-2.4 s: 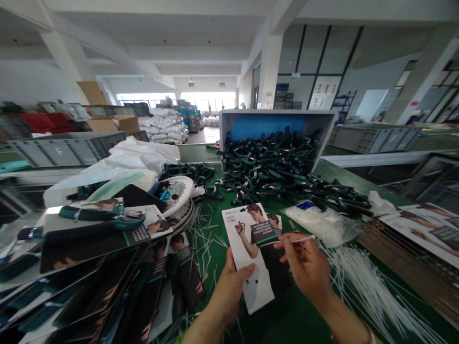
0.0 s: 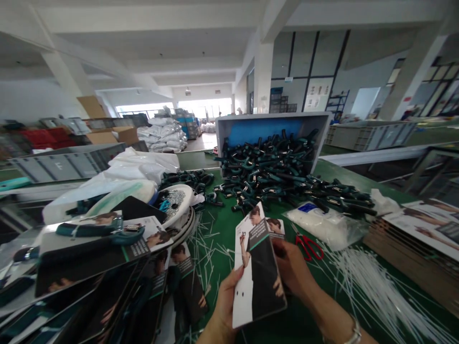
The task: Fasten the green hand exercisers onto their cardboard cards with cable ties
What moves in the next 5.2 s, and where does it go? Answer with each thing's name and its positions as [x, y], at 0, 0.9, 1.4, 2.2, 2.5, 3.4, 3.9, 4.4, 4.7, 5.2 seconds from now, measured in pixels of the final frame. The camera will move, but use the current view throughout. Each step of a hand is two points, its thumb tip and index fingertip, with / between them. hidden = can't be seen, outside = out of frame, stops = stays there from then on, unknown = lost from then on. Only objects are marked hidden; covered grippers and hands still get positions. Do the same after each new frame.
printed cardboard card: [256, 268] [245, 268] [267, 264] [263, 254] [261, 251] [259, 246] [264, 248] [264, 254] [262, 253] [262, 249]
white cable tie: hidden [237, 251] [268, 252] hidden hidden hidden hidden hidden hidden [269, 251]
white cable tie: hidden hidden hidden hidden hidden [286, 252] [282, 250] [278, 263] [279, 266] [274, 270]
left hand: [247, 266]/[255, 261] [242, 268]/[245, 266] [254, 267]/[255, 255] unknown
right hand: [263, 247]/[258, 249] [252, 261]/[244, 268] [289, 241]/[282, 230] [357, 264]/[362, 272] [364, 262]/[365, 272] [270, 258]/[275, 263] [271, 264]/[277, 270] [286, 251]/[289, 256] [292, 262]/[290, 267] [303, 274]/[285, 277]

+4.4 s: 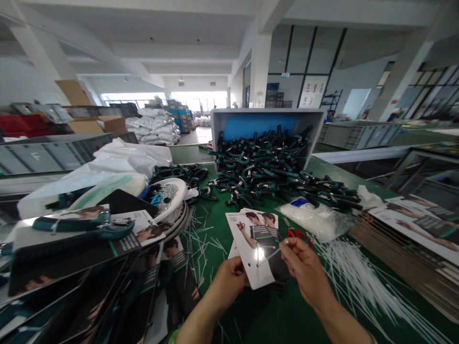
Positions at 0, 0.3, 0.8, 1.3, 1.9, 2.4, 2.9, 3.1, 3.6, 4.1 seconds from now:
printed cardboard card: [257, 247] [256, 246] [256, 242] [254, 241] [254, 234] [260, 239] [259, 235] [256, 235] [235, 240] [250, 243]
white cable tie: hidden hidden [263, 244] [266, 240] hidden hidden hidden hidden hidden [250, 238]
white cable tie: [272, 255] [272, 258] [268, 262] [266, 249] [260, 257] [264, 261] [272, 256] [270, 256] [261, 255] [255, 253]
left hand: [256, 274]/[260, 268] [253, 270]/[256, 262] [234, 262]/[243, 266] [246, 265]/[247, 269] [255, 255]/[258, 264] [259, 252]/[261, 261] [270, 247]/[269, 258] [269, 245]/[265, 254] [249, 252]/[247, 260] [243, 254]/[238, 236]
right hand: [280, 244]/[282, 248] [285, 254]/[283, 259] [295, 265]/[278, 268] [268, 279]/[260, 257] [271, 265]/[264, 245] [273, 262]/[266, 246] [279, 257]/[270, 249] [277, 260]/[268, 247] [268, 264]/[252, 253] [264, 207]/[264, 210]

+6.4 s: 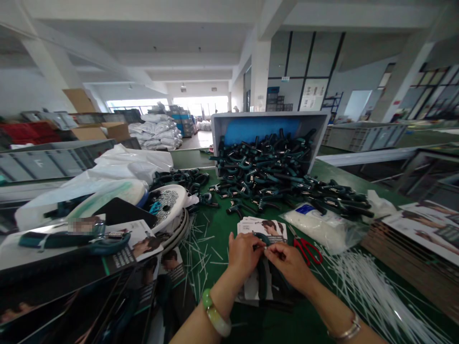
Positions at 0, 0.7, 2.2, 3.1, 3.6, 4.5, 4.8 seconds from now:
green hand exerciser: [267, 254] [267, 254] [268, 262] [266, 263] [267, 262] [264, 257] [264, 257]
left hand: [262, 247]/[266, 246] [261, 249]/[266, 241] [268, 257]/[264, 252] [248, 277]/[251, 274] [262, 297]/[254, 270] [249, 276]/[257, 267] [249, 276]/[257, 267]
right hand: [265, 250]/[266, 258] [266, 250]/[268, 258] [277, 272]/[274, 279] [276, 276]/[272, 275] [281, 283]/[274, 282] [264, 275]/[260, 266] [265, 276]/[260, 266]

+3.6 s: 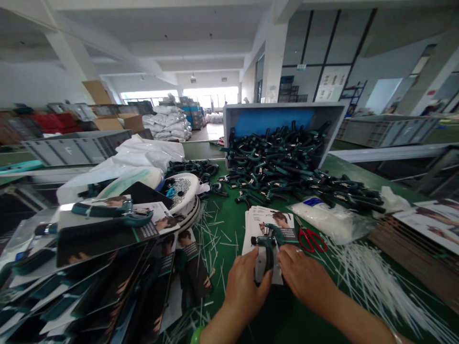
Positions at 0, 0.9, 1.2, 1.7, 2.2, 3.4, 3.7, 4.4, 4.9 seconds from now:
red-handled scissors: [309, 237] [309, 237] [309, 237] [309, 237] [309, 237] [309, 237] [309, 237] [303, 245] [297, 252]
printed cardboard card: [275, 248] [275, 248] [275, 248] [275, 248] [271, 240] [278, 245] [278, 247] [279, 252] [277, 248]
green hand exerciser: [273, 245] [271, 240] [271, 240] [271, 240] [269, 233] [272, 240] stops
left hand: [267, 272]/[260, 251] [255, 255]/[263, 248] [256, 255]/[263, 249] [263, 255]/[268, 253] [262, 249]/[267, 249] [256, 247]/[253, 244] [255, 246]/[252, 248] [271, 251]/[272, 253] [270, 246]/[270, 251]
right hand: [285, 263]/[278, 262] [270, 255]/[266, 247] [270, 255]/[267, 247] [268, 255]/[263, 250] [277, 243]/[273, 247] [266, 259]/[265, 266] [268, 271]/[267, 277] unknown

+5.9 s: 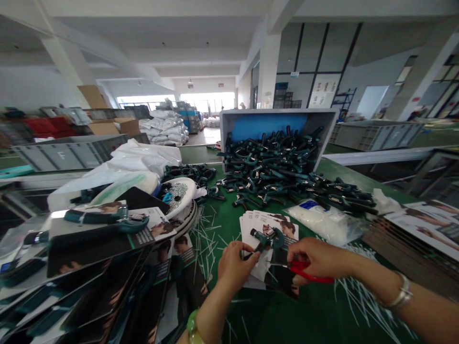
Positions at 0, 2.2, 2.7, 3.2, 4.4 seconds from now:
red-handled scissors: [300, 270] [310, 247] stops
printed cardboard card: [275, 252] [120, 233] stops
green hand exerciser: [271, 245] [116, 223] stops
printed cardboard card: hidden [277, 247] [277, 247] [270, 244] [260, 262]
white cable tie: hidden hidden hidden [358, 281] [294, 244]
right hand: [298, 285]/[292, 269] [326, 239]/[322, 240] [350, 262]/[354, 271] [355, 278]/[354, 287] [280, 250]/[280, 252]

